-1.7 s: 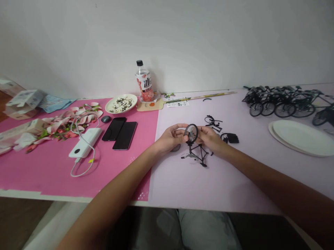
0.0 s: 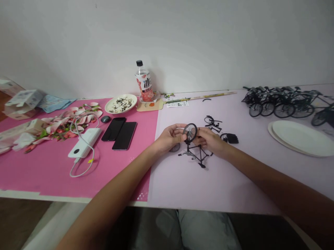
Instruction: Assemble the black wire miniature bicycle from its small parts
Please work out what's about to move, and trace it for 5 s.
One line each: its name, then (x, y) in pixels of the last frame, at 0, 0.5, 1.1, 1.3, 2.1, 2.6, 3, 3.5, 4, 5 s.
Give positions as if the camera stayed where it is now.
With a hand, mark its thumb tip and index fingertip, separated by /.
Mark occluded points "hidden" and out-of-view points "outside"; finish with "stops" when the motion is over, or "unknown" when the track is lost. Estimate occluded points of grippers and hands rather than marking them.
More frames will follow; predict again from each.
right hand: (191, 133)/(196, 138) (192, 132)/(191, 133) (191, 132)/(190, 133) (190, 132)/(190, 134) (189, 131)/(192, 134) (190, 132)/(193, 135) (191, 128)/(195, 137) (190, 130)/(195, 138) (190, 129)/(195, 137) (190, 129)/(191, 138)

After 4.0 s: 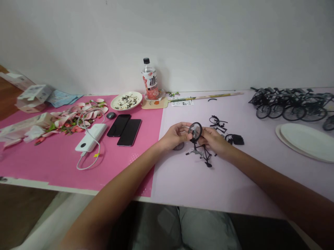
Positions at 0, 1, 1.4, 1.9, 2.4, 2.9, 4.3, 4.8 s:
black miniature bicycle frame with wheel: (198, 143) (199, 144) (197, 138) (190, 130) (171, 111) (165, 113) (168, 114) (168, 113)
left hand: (195, 137)/(193, 128) (196, 139)/(193, 129) (193, 135)/(194, 127) (187, 127)/(186, 124) (171, 109)/(167, 106) (168, 111)/(163, 108) stops
right hand: (195, 128)/(200, 137) (195, 128)/(195, 137) (196, 129)/(197, 137) (197, 126)/(196, 134) (206, 119)/(205, 125) (204, 130)/(197, 129) (204, 127)/(201, 130) (204, 127)/(200, 131)

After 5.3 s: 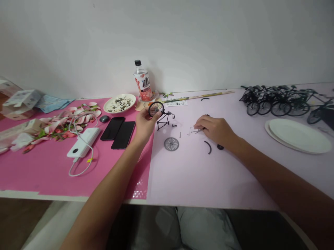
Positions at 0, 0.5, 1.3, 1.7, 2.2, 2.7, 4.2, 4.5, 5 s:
right hand: (199, 126)/(196, 131) (200, 130)/(198, 134) (187, 137)/(188, 136) (189, 136)/(192, 135) (189, 134)/(192, 133) (188, 133)/(193, 132) (197, 117)/(202, 123) (197, 116)/(199, 123) (194, 123)/(195, 123)

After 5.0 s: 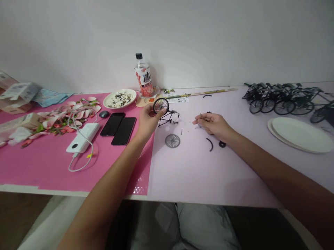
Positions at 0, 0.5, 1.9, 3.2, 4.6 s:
black miniature bicycle frame with wheel: (164, 112) (167, 108) (183, 119) (184, 119) (189, 119)
small thin screwdriver: (206, 119) (210, 116) (198, 131) (197, 132) (203, 130)
left hand: (167, 109)/(163, 108) (167, 108)/(162, 103) (186, 120)/(177, 119) (187, 121)/(179, 121) (190, 125)/(189, 125)
right hand: (196, 120)/(196, 120) (199, 114)/(199, 118) (186, 129)/(195, 123) (187, 130)/(193, 129) (193, 128)/(190, 126)

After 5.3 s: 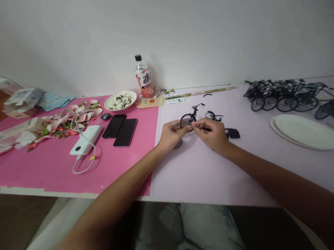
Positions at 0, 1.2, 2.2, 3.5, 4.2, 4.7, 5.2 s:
black miniature bicycle frame with wheel: (190, 119) (189, 119) (177, 112) (190, 120) stops
left hand: (195, 127)/(192, 123) (195, 126)/(193, 129) (176, 117)/(175, 122) (189, 128)/(192, 128) (190, 129)/(193, 129) (190, 128)/(191, 133) (189, 129)/(189, 133)
right hand: (194, 128)/(192, 126) (194, 128)/(191, 127) (202, 126)/(201, 128) (192, 127)/(192, 128) (192, 127)/(193, 128) (192, 128)/(191, 129) (193, 129)/(188, 128)

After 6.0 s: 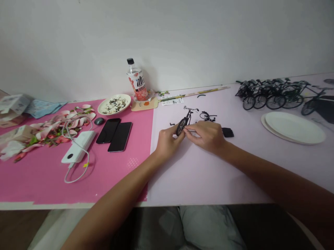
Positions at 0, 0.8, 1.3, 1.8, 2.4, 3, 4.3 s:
left hand: (184, 131)/(183, 136) (182, 131)/(184, 132) (183, 131)/(185, 128) (184, 131)/(185, 129) (185, 132)/(188, 126) (185, 134)/(188, 124) (181, 135)/(184, 127)
right hand: (187, 128)/(187, 131) (187, 129)/(184, 130) (187, 129)/(185, 129) (186, 129)/(187, 132) (188, 130)/(189, 131) (189, 130)/(192, 133) (200, 120)/(195, 123)

